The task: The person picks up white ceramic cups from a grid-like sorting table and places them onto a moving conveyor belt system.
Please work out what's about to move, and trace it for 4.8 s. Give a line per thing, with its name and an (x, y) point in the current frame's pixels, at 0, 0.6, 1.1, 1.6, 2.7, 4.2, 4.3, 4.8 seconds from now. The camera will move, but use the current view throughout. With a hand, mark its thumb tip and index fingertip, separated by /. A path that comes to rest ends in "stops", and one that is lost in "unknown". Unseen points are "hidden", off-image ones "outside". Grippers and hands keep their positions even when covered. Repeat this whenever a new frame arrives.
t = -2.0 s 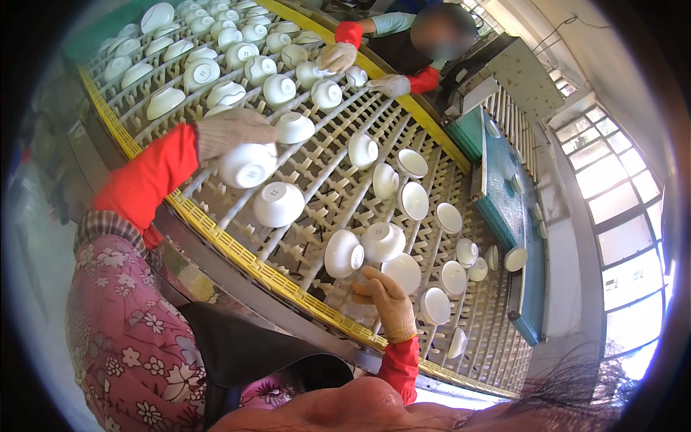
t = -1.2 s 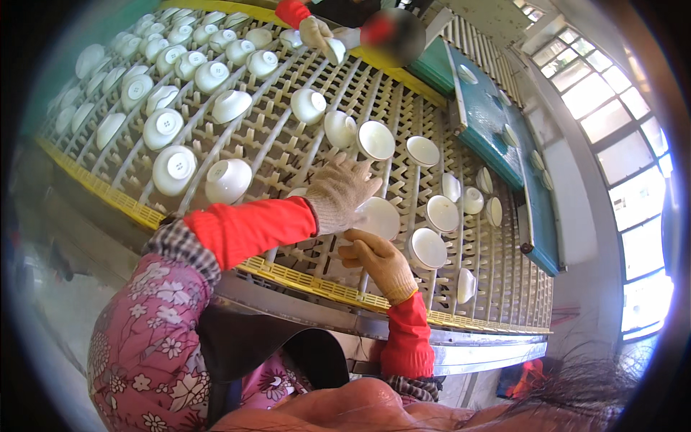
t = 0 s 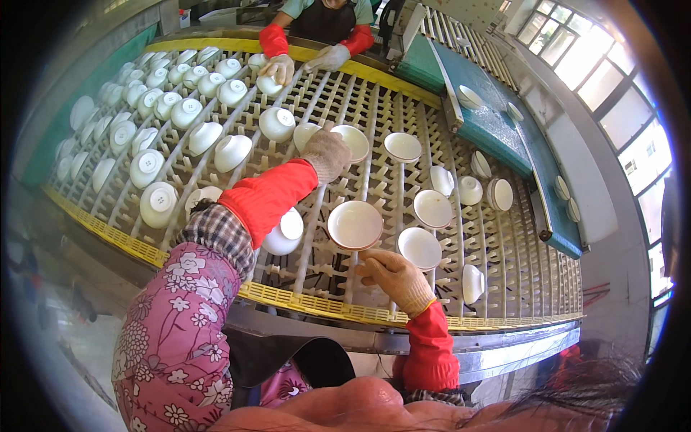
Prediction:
white ceramic bowl: (350, 144) (244, 115) (238, 118) stops
white ceramic bowl: (355, 225) (355, 225) (358, 220) (188, 118) hidden hidden hidden hidden
white ceramic bowl: (419, 248) (419, 248) (419, 248) (419, 248) (365, 221) hidden hidden (258, 158)
white ceramic bowl: (433, 208) (433, 208) (433, 208) (433, 208) (433, 208) (314, 175) (297, 181) (312, 190)
left hand: (339, 182)/(331, 173) (246, 102)/(235, 99) (342, 261)/(338, 246) (190, 114)/(186, 110) (371, 241)/(376, 222) (307, 171)/(295, 151) (276, 167)/(259, 159) (413, 320)/(408, 308)
right hand: (368, 276)/(361, 272) (378, 277)/(369, 270) (391, 279)/(382, 272) (406, 279)/(397, 274) (420, 279)/(410, 274) (428, 289)/(416, 282) stops

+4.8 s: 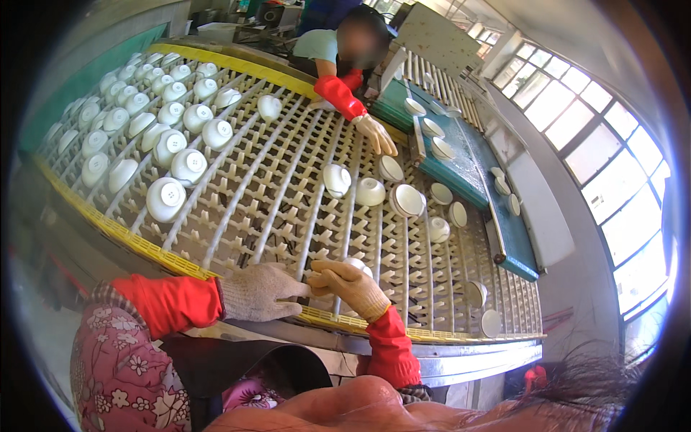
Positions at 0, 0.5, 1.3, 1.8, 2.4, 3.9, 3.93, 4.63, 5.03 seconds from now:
left hand: (298, 317)/(298, 306) (279, 260)/(279, 263) (241, 214)/(237, 229) (247, 216)/(241, 229) (271, 229)/(258, 234) (284, 244)/(273, 240) (285, 244)/(274, 239) (282, 248)/(268, 247) (284, 243)/(276, 228)
right hand: (325, 288)/(314, 282) (306, 290)/(296, 286) (314, 269)/(304, 268) (314, 291)/(308, 288) (323, 298)/(316, 293) (340, 309)/(339, 313) (341, 309)/(339, 313) (348, 328)/(343, 326) (345, 332)/(340, 328)

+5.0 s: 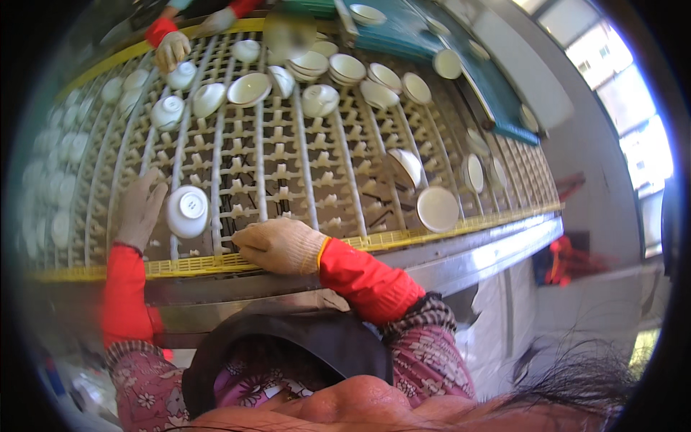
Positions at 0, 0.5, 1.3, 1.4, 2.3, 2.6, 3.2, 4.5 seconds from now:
white ceramic bowl: (437, 208) (437, 208) (396, 214) (379, 214) (217, 168) (243, 141) (198, 141) (224, 157)
left hand: (160, 199)/(155, 188) (162, 193)/(162, 191) (236, 209)/(227, 194) (269, 224)/(257, 198) (187, 147)/(187, 148) (239, 178)/(225, 157) (194, 164)/(182, 153) (200, 145)/(185, 151)
right hand: (242, 265)/(245, 260) (289, 190)/(297, 187) (390, 197)/(393, 200) (375, 198)/(372, 197) (332, 215)/(319, 213) (336, 221)/(322, 220) (334, 230)/(320, 229) (338, 228)/(322, 229)

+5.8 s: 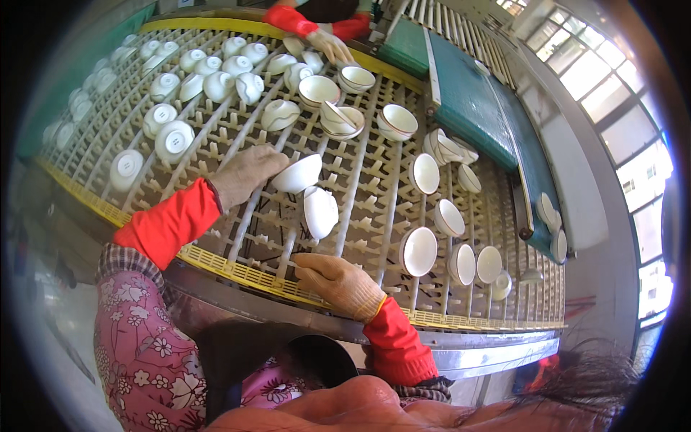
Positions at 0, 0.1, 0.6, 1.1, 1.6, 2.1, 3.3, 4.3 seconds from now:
white ceramic bowl: (297, 174) (297, 168) (238, 124) (216, 127) stops
white ceramic bowl: (342, 120) (342, 120) (342, 120) (341, 120) (260, 162) (187, 201) stops
white ceramic bowl: hidden hidden hidden hidden (306, 131) (305, 129) (286, 120) hidden
white ceramic bowl: (424, 173) (424, 173) (424, 173) (424, 173) (424, 173) (424, 173) (416, 168) (325, 135)
left hand: (281, 179)/(283, 182) (291, 189)/(288, 184) (249, 123)/(242, 112) (340, 151)/(329, 141) (270, 152)/(270, 146) (313, 169)/(303, 159) (398, 178)/(400, 163) (301, 191)/(288, 173)
right hand: (302, 290)/(298, 276) (303, 292)/(300, 276) (323, 287)/(319, 280) (334, 289)/(326, 279) (340, 293)/(333, 286) (348, 299)/(340, 286) (374, 295)/(361, 284) (395, 292)/(383, 283)

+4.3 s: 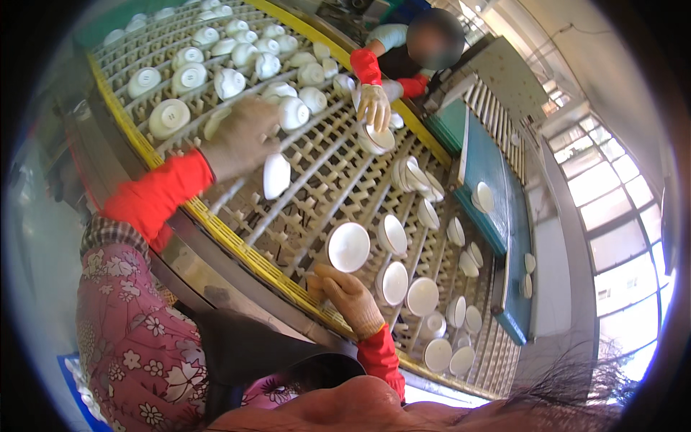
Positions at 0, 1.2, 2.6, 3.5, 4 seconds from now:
white ceramic bowl: (348, 246) (310, 127) (308, 128) hidden hidden
white ceramic bowl: (393, 283) (393, 283) (382, 276) (266, 165) (262, 176)
white ceramic bowl: (422, 296) (422, 296) (422, 296) (422, 296) (405, 279)
left hand: (259, 165)/(255, 146) (324, 183)/(321, 167) (342, 271)/(350, 263) (267, 174)/(260, 159) (371, 288)/(372, 283)
right hand: (314, 293)/(306, 283) (328, 304)/(321, 296) (340, 309)/(333, 303) (354, 315)/(349, 316) (352, 319)/(347, 312)

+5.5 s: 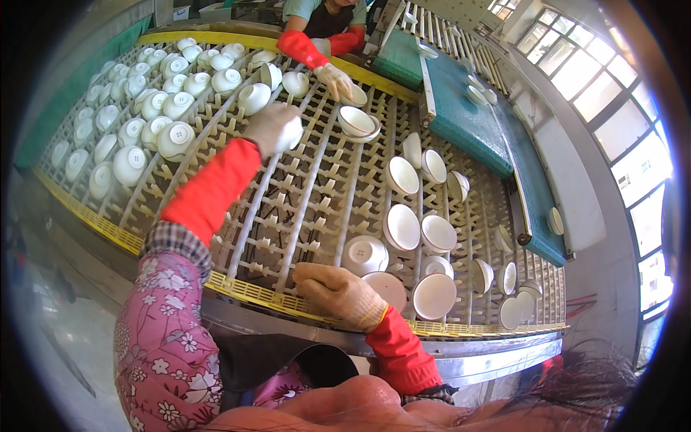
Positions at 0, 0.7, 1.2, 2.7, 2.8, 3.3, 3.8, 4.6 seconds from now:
white ceramic bowl: (286, 132) (217, 148) stops
white ceramic bowl: (402, 227) (397, 224) (279, 152) (273, 179) stops
white ceramic bowl: (383, 294) (383, 294) (383, 294) (383, 294) (384, 293) (224, 208) (232, 199) (232, 199)
white ceramic bowl: (434, 296) (434, 296) (434, 296) (434, 296) (434, 296) (434, 296) (434, 296) (305, 246)
left hand: (289, 146)/(289, 134) (375, 250)/(375, 241) (282, 163)/(280, 144) (338, 287)/(357, 276) (352, 305)/(365, 298) (222, 190)/(214, 189) (360, 297)/(377, 281) (270, 217)/(262, 217)
right hand: (304, 301)/(298, 294) (311, 299)/(303, 288) (323, 291)/(318, 278) (415, 251)/(411, 245) (413, 253)/(407, 252) (408, 262)/(403, 257) (415, 254)/(409, 247) (423, 260)/(415, 260)

